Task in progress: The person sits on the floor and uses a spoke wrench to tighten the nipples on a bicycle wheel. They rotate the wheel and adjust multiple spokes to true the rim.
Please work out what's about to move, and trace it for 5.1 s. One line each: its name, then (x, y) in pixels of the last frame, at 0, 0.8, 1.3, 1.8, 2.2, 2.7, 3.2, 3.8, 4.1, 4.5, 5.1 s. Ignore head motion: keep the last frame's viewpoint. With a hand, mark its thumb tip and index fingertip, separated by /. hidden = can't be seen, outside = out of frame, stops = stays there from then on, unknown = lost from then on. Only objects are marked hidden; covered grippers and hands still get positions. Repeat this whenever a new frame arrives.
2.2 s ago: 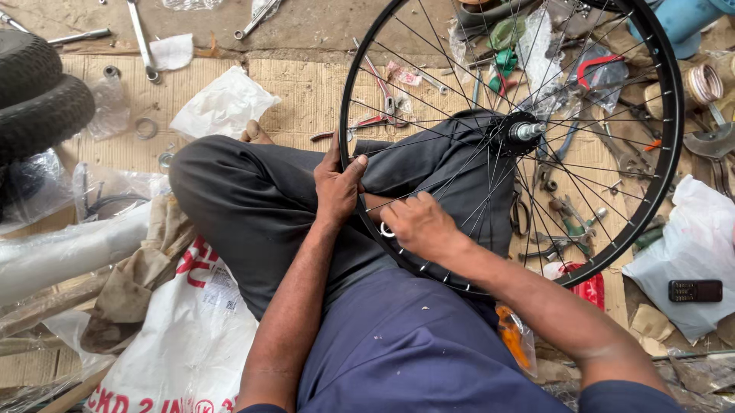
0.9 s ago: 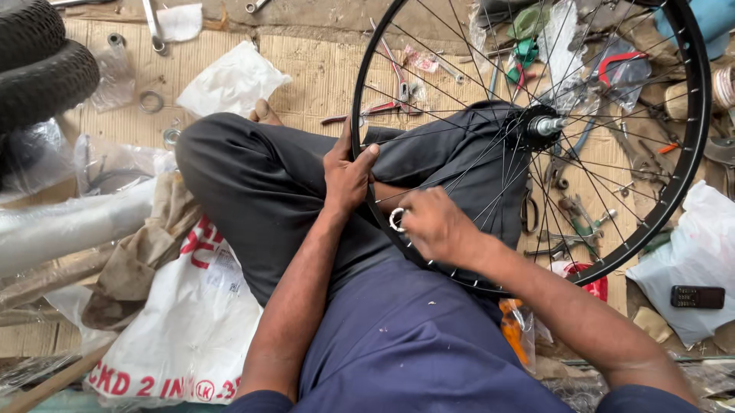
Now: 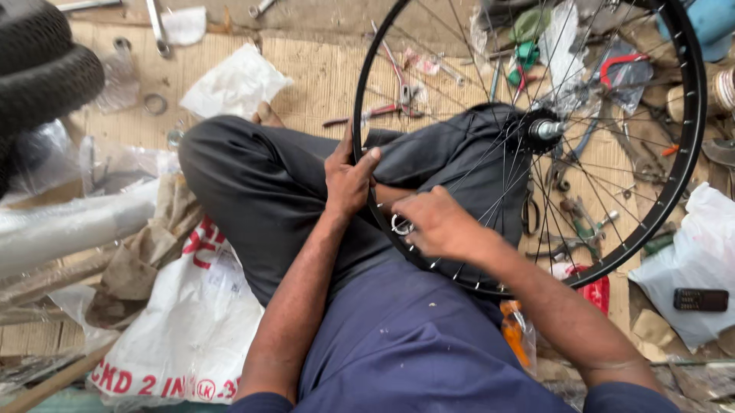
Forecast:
right hand: (408, 237)/(396, 213) (410, 228)/(410, 219) (399, 230)/(396, 219) (404, 228)/(402, 212) (409, 218)/(402, 209) (406, 235)/(401, 223) (415, 238)/(418, 230) (413, 243)/(413, 229) (411, 227)/(420, 216) (407, 234)/(419, 225) (408, 224)/(417, 217)

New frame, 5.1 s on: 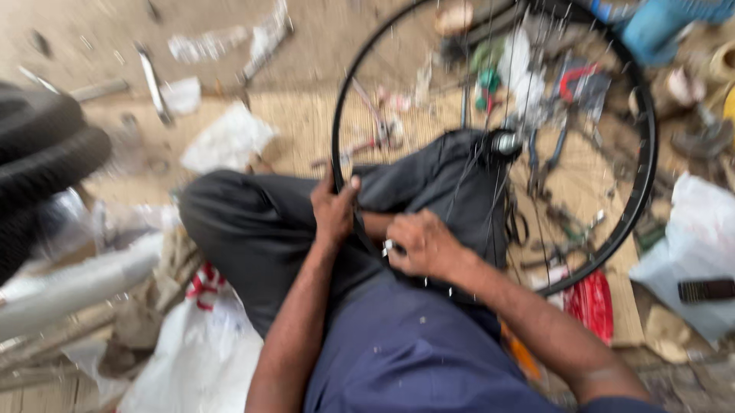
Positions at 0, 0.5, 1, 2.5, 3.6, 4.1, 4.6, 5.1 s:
round silver spoke wrench: (389, 247) (396, 238) (388, 247) (379, 207) (373, 246) (372, 247) (371, 243) (376, 236)
left hand: (356, 179)/(339, 155) (349, 184)/(324, 156) (349, 188)/(327, 163) (352, 187)/(334, 159) (348, 187)/(328, 159) stops
right hand: (392, 250)/(399, 242) (402, 240)/(404, 233) (389, 252)/(394, 244) (381, 214)/(380, 205) (382, 253)/(363, 228) (384, 252)/(372, 238) (386, 249)/(382, 246) (376, 251)/(382, 235)

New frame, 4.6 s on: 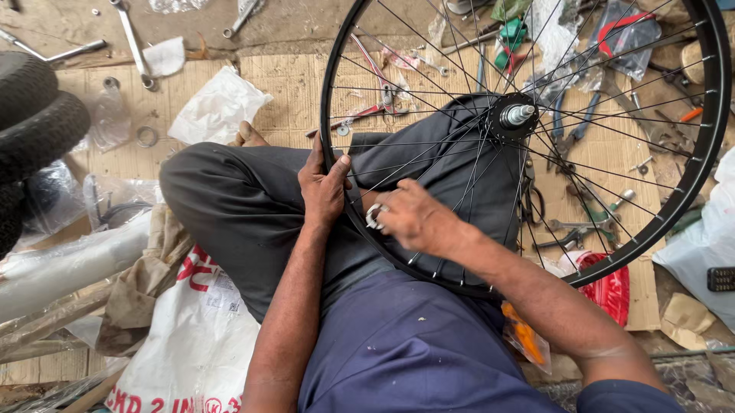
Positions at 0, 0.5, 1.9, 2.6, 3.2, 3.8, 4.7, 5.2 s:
round silver spoke wrench: (376, 216) (381, 209) (380, 222) (382, 225) (380, 223) (381, 229) (381, 224) (387, 226)
right hand: (391, 222)/(387, 219) (381, 225)/(388, 208) (390, 234)/(382, 224) (389, 232)/(374, 216) (395, 238)/(390, 231) (395, 232)/(383, 218) (394, 227)/(387, 219) (393, 224)/(385, 216)

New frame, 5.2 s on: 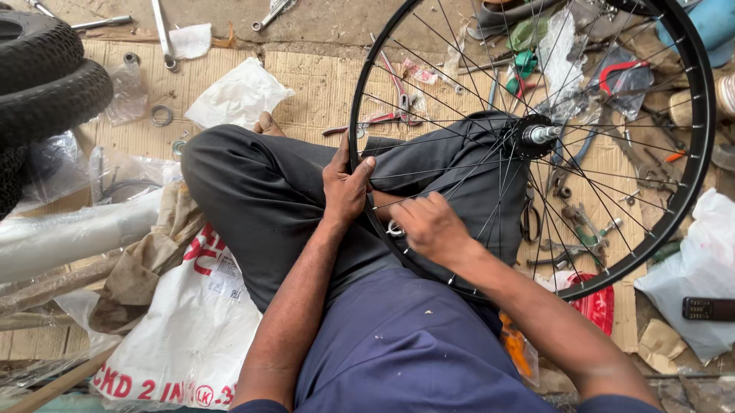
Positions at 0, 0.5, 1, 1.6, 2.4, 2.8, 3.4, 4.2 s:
round silver spoke wrench: (396, 227) (396, 229) (395, 231) (391, 220) (397, 221) (394, 227) (398, 205) (391, 223)

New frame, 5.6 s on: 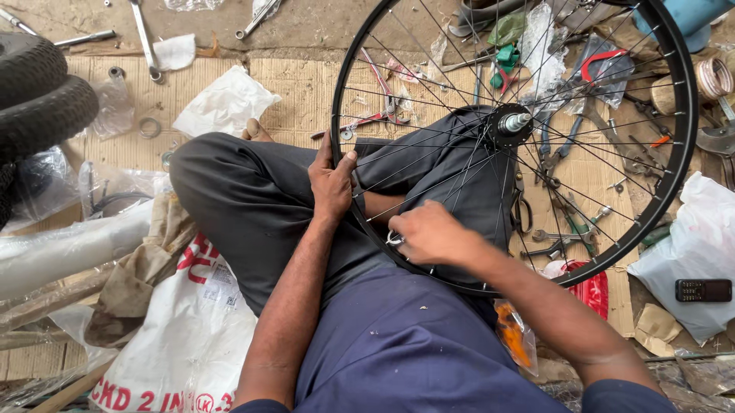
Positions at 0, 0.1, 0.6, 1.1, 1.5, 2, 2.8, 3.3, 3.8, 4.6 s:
round silver spoke wrench: (395, 237) (395, 235) (395, 235) (396, 236) (411, 222) (399, 231) (392, 236) (405, 203) (390, 231) (394, 229)
right hand: (402, 243)/(395, 226) (408, 252)/(401, 234) (406, 248)/(403, 233) (407, 247)/(402, 234) (415, 226)/(418, 221) (398, 238)/(403, 228) (399, 237)/(399, 232) (410, 212)/(404, 206) (402, 229)/(394, 221) (406, 237)/(393, 221)

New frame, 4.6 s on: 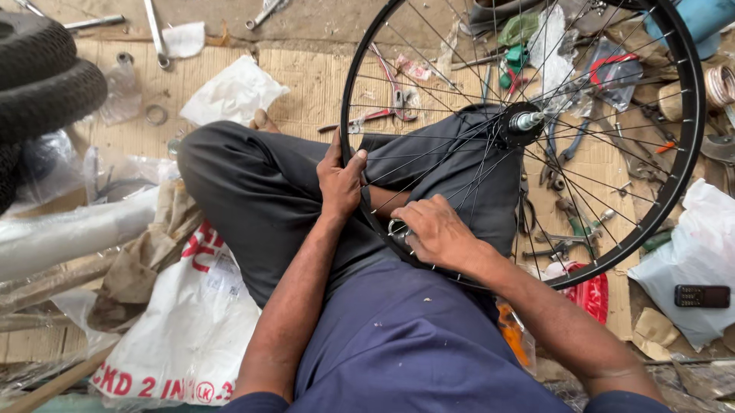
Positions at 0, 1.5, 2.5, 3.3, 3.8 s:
round silver spoke wrench: (399, 227) (396, 226) (399, 204) (392, 223) (391, 223)
right hand: (410, 236)/(398, 219) (407, 245)/(404, 232) (407, 214)/(400, 207) (402, 231)/(395, 222) (398, 239)/(386, 216)

